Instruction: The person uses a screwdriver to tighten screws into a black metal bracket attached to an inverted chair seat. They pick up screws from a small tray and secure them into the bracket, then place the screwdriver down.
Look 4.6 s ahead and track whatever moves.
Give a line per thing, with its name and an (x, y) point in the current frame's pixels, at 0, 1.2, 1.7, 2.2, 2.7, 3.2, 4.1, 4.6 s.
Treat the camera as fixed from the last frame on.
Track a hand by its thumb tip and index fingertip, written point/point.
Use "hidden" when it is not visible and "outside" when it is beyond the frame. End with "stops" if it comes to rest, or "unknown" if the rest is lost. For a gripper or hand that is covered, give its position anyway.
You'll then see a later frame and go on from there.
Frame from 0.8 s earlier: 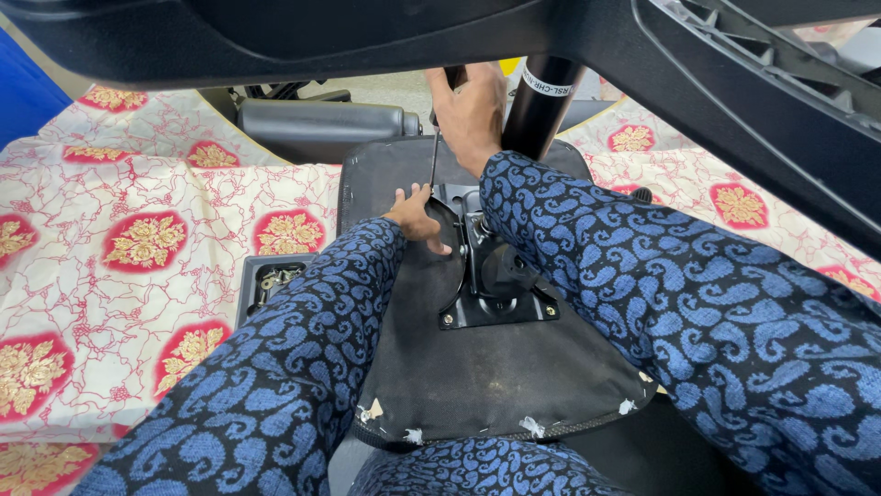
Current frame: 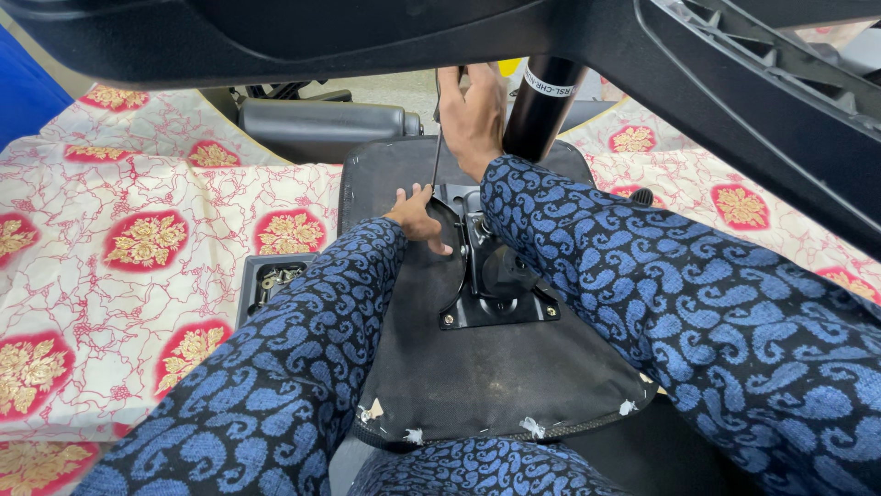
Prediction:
right hand: (441, 54)/(443, 51) (431, 58)/(434, 56) (430, 57)/(433, 57) (428, 56)/(435, 52) (425, 61)/(435, 58) (432, 63)/(438, 59) (429, 56)/(434, 56) (416, 70)/(424, 62)

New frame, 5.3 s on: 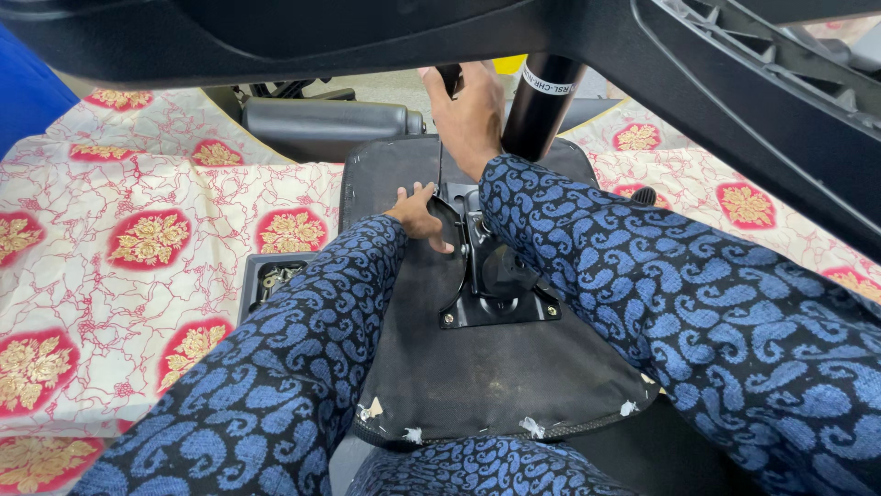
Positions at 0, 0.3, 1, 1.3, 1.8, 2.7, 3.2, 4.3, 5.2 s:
black-handled screwdriver: (443, 116) (441, 116) (408, 190) (476, 229) (640, 252) (670, 259) (656, 264) (670, 264) (670, 264)
left hand: (449, 254)/(427, 185) (449, 253)/(428, 186) (414, 233)/(395, 213) (418, 271)/(400, 234) (429, 282)/(399, 239) (431, 285)/(397, 240) (432, 284)/(398, 240) (441, 287)/(399, 237) (442, 280)/(403, 237)
right hand: (427, 71)/(436, 58) (427, 76)/(438, 58) (410, 181)/(441, 142) (528, 200)/(563, 187) (689, 287)/(668, 280) (667, 288)/(679, 303) (653, 295)/(670, 301) (563, 289)/(565, 284) (558, 289)/(554, 287)

